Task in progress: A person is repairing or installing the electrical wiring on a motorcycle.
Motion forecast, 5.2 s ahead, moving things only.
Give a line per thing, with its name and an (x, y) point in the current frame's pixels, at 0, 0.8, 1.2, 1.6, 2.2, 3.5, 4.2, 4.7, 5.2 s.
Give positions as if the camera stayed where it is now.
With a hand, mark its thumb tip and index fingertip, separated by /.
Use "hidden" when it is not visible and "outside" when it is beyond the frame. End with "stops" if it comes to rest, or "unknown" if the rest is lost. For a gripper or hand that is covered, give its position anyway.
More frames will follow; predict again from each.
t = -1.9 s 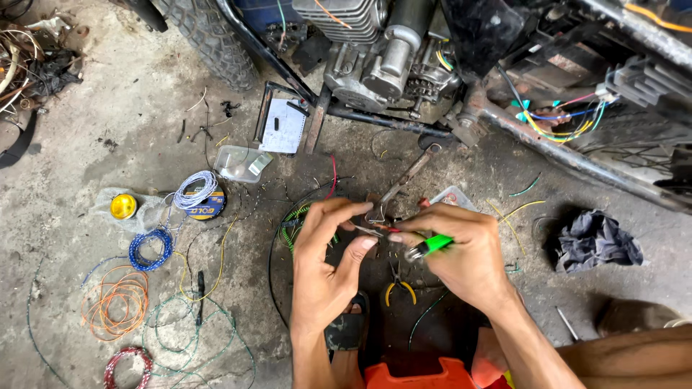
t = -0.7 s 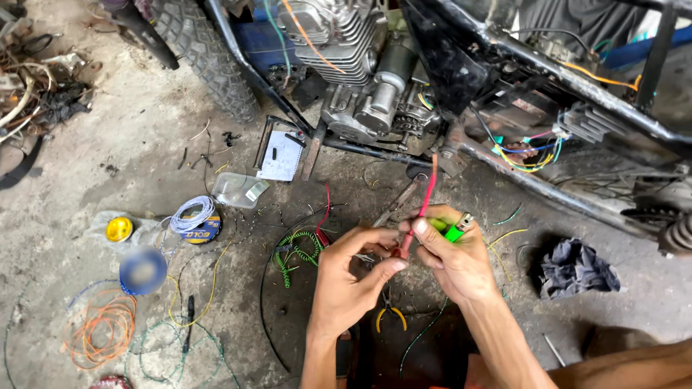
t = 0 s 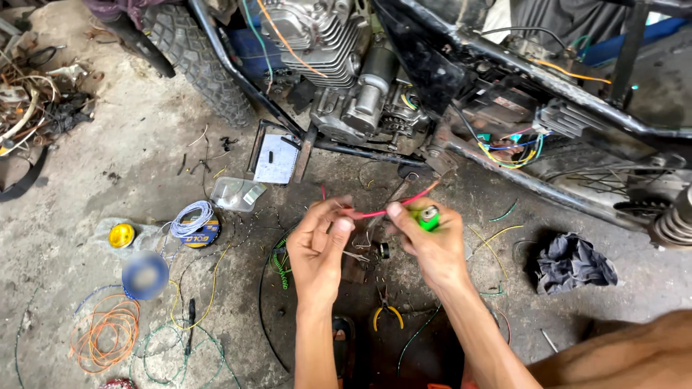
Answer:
short red wire with connector: (385, 212) (342, 229) (356, 265) (356, 265) (349, 258) stops
green lighter: (429, 217) (398, 236) (403, 269) (401, 263) (414, 269) stops
white paper with wiring diagram: (276, 160) (276, 160) (276, 160) (276, 160) (276, 160) (282, 169) (296, 191) stops
small silvery plastic packet: (253, 193) (253, 193) (253, 193) (253, 193) (253, 193) (257, 201) (263, 196) (267, 192) (278, 182)
long black heat-shrink tube: (290, 142) (290, 142) (290, 142) (290, 142) (290, 142) (291, 149) (310, 164) stops
left hand: (349, 219)/(345, 196) (322, 198)/(329, 204) (331, 247)/(338, 251) (333, 256)/(330, 258) (295, 241)/(295, 243) (308, 194)/(300, 193) (277, 213)/(272, 199) (267, 202)/(260, 197) (277, 199)/(278, 186)
right hand: (392, 208)/(392, 211) (402, 238)/(402, 233) (401, 271)/(400, 263) (403, 265)/(402, 259) (369, 236)/(362, 225) (381, 222)/(387, 225) stops

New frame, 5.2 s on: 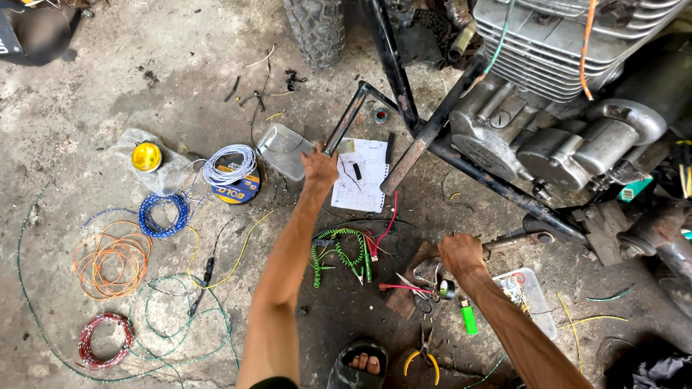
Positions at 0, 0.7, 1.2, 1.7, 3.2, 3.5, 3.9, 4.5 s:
left hand: (331, 170)/(337, 154) (381, 129)/(379, 106) (359, 128)/(352, 126) (343, 162)/(331, 166) (242, 327)/(242, 313) (279, 281)/(277, 271) (322, 166)/(339, 125) (324, 154)/(327, 139)
right hand: (451, 251)/(452, 259) (442, 250)/(446, 257) (444, 253)/(448, 261) (452, 253)/(454, 262) (448, 254)/(449, 260) (470, 253)/(474, 247) (498, 211)/(500, 191) (515, 201)/(487, 186)

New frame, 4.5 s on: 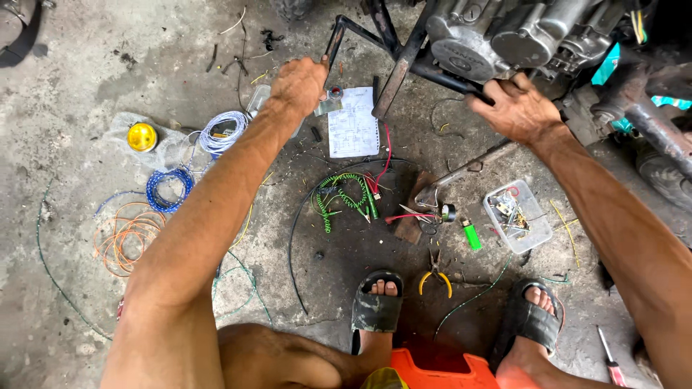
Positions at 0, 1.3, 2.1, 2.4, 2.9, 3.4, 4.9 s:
left hand: (313, 94)/(313, 80) (319, 100)/(347, 48) (317, 102)/(330, 54) stops
right hand: (499, 108)/(471, 98) (489, 102)/(458, 86) (494, 96)/(456, 87) (486, 99)/(458, 87) (479, 99)/(458, 86) stops

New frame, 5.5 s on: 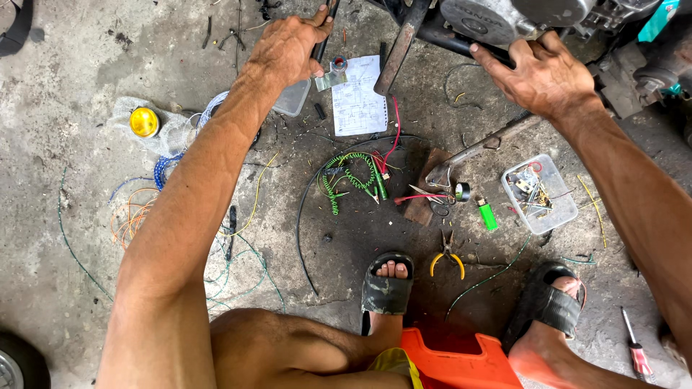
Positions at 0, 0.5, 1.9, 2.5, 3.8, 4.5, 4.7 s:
left hand: (318, 75)/(331, 21) (318, 75)/(331, 20) (318, 75)/(332, 20) (319, 75)/(332, 21) (320, 77)/(327, 26) (317, 74)/(335, 3) (318, 75)/outside

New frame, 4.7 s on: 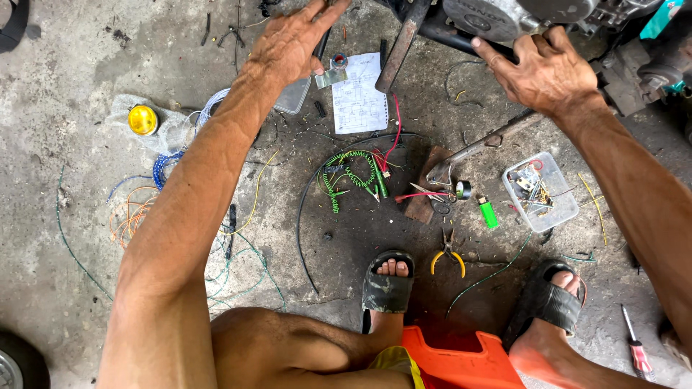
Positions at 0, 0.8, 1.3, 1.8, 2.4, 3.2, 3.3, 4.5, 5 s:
left hand: (317, 73)/outside (320, 74)/(340, 4) (319, 74)/(338, 9) (317, 72)/outside (320, 73)/(339, 8) (321, 73)/(337, 18) (320, 72)/(335, 21) (323, 70)/(332, 30) (323, 70)/(331, 32)
right hand: (494, 66)/(475, 39) (502, 66)/(466, 47) (503, 67)/(469, 45) (513, 67)/(472, 45) (502, 70)/(468, 47) (520, 68)/(473, 45) stops

